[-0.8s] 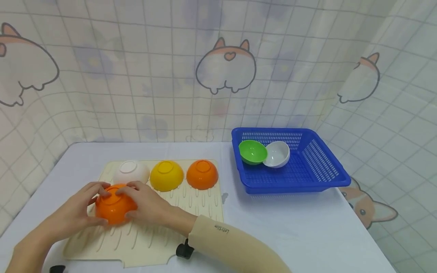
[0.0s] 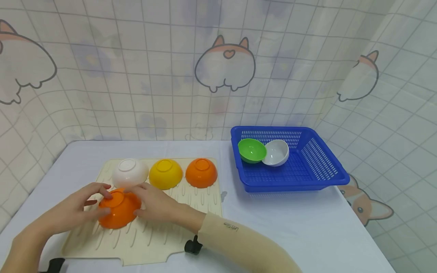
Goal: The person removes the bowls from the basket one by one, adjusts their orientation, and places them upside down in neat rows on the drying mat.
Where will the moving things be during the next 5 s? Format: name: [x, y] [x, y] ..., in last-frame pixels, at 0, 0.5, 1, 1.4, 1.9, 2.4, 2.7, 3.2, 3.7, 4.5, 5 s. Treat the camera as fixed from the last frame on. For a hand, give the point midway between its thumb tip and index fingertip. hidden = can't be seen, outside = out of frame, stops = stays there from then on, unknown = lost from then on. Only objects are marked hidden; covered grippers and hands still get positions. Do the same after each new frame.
left hand: [115, 201] [111, 187] [107, 182] [105, 178] [96, 175] [96, 179] [98, 183] [96, 189] stops
right hand: [132, 199] [150, 202] [180, 195] [210, 170] [249, 138] [279, 131] [285, 133] [285, 139] [280, 145] [284, 144] [290, 143]

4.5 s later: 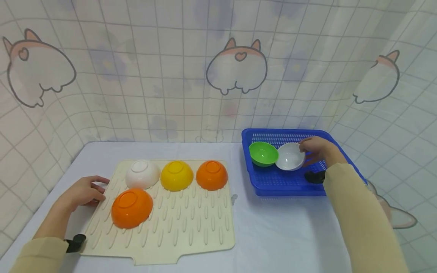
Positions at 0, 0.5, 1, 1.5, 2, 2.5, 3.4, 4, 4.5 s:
white plastic bowl: [290, 157] [296, 156] [295, 151] [287, 144] [271, 145] [251, 160] [223, 190] [215, 203] [214, 203]
left hand: [110, 188] [110, 188] [109, 188] [109, 188] [109, 188] [109, 189] [110, 189] [110, 187] [112, 171]
right hand: [296, 147] [302, 146] [302, 144] [297, 139] [284, 140] [266, 152] [236, 178] [228, 188] [227, 189]

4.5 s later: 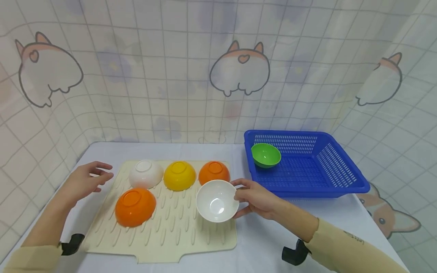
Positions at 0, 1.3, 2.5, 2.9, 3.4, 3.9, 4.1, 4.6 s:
white plastic bowl: [217, 201] [215, 203] [214, 201] [211, 200] [210, 200] [213, 207] stops
left hand: [117, 170] [192, 187] [199, 188] [199, 188] [201, 197] [206, 214] [206, 217] [207, 219]

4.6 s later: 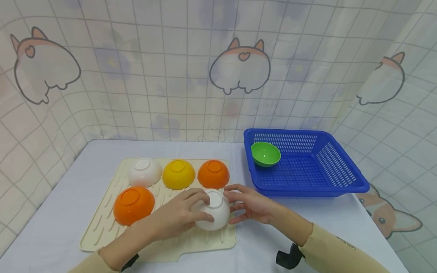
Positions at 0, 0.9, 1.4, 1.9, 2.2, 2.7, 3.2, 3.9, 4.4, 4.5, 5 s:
white plastic bowl: [212, 209] [215, 212] [215, 212] [214, 210] [214, 210] [211, 208] [210, 207] [203, 207] [192, 207] [189, 206] [178, 206]
left hand: [206, 219] [209, 222] [214, 217] [213, 211] [212, 211] [209, 209] [207, 207] [201, 206] [190, 206] [187, 205] [176, 205]
right hand: [223, 189] [221, 195] [222, 195] [222, 194] [222, 193] [221, 194] [216, 199] [208, 204] [196, 204] [194, 203] [182, 204]

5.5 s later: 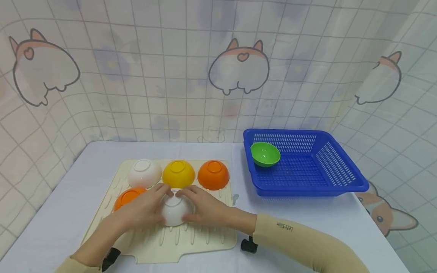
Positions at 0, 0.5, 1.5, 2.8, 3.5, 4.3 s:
left hand: [171, 207] [172, 199] [132, 171] [113, 183] stops
right hand: [180, 204] [192, 195] [256, 137] [277, 142] [270, 150] [278, 145]

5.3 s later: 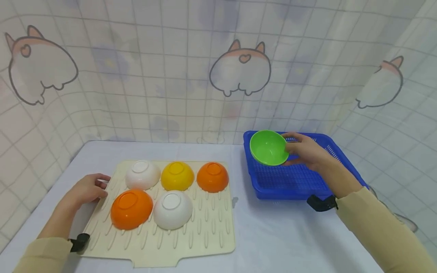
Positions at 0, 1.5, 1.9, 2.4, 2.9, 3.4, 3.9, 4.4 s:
green plastic bowl: [269, 148] [225, 186] [213, 189] [206, 199] [205, 197] [205, 195] [205, 193] [205, 190]
left hand: [112, 185] [111, 186] [110, 187] [117, 175] [138, 167] [169, 177] [188, 179] [191, 178]
right hand: [277, 143] [237, 177] [228, 182] [220, 191] [219, 190] [219, 188] [219, 185] [219, 182]

